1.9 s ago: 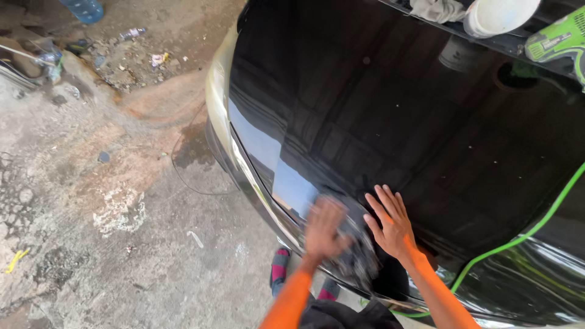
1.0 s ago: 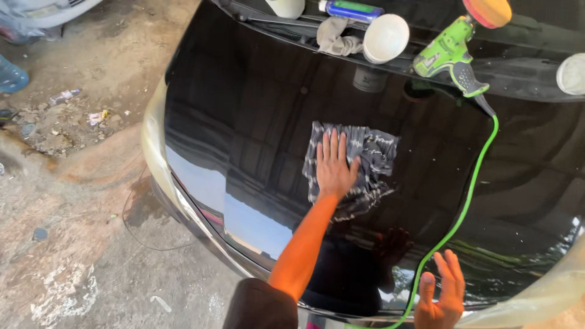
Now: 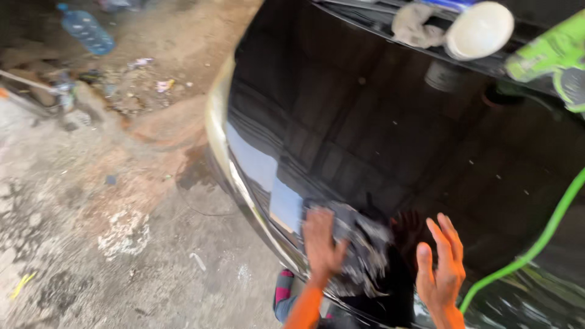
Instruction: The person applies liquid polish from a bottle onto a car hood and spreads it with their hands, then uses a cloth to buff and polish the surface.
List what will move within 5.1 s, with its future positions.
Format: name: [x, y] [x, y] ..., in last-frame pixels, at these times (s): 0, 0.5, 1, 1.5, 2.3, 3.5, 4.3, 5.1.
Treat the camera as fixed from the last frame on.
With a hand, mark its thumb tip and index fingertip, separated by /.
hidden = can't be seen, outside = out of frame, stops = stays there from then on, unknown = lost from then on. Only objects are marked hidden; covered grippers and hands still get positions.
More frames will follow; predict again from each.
dark patterned cloth: [352, 249] [313, 221] [274, 145] [251, 109] [240, 112] [301, 187] [398, 187] [398, 184]
left hand: [345, 236]/[326, 209] [318, 221]/[292, 203] [279, 146]/[266, 122] [257, 99]/[240, 81] [240, 106]/[221, 89] [314, 193]/[311, 171] [387, 180]/[386, 145] [376, 194]/[368, 160]
right hand: [424, 239]/[431, 219] [325, 233]/[331, 211] [278, 181]/[292, 168] [278, 191]/[291, 176] [278, 178]/[289, 167] [289, 196]/[306, 179] [396, 179]/[414, 156] [391, 171]/[422, 150]

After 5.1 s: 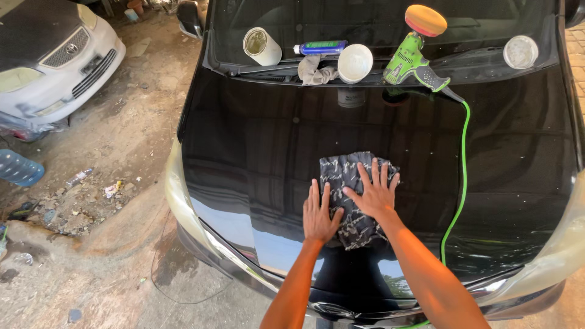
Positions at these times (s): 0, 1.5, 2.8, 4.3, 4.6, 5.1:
dark patterned cloth: [357, 196] [392, 209] stops
left hand: [342, 210]/[326, 185] [322, 210]/[307, 190] stops
right hand: [348, 188]/[363, 163] [351, 206]/[371, 178] stops

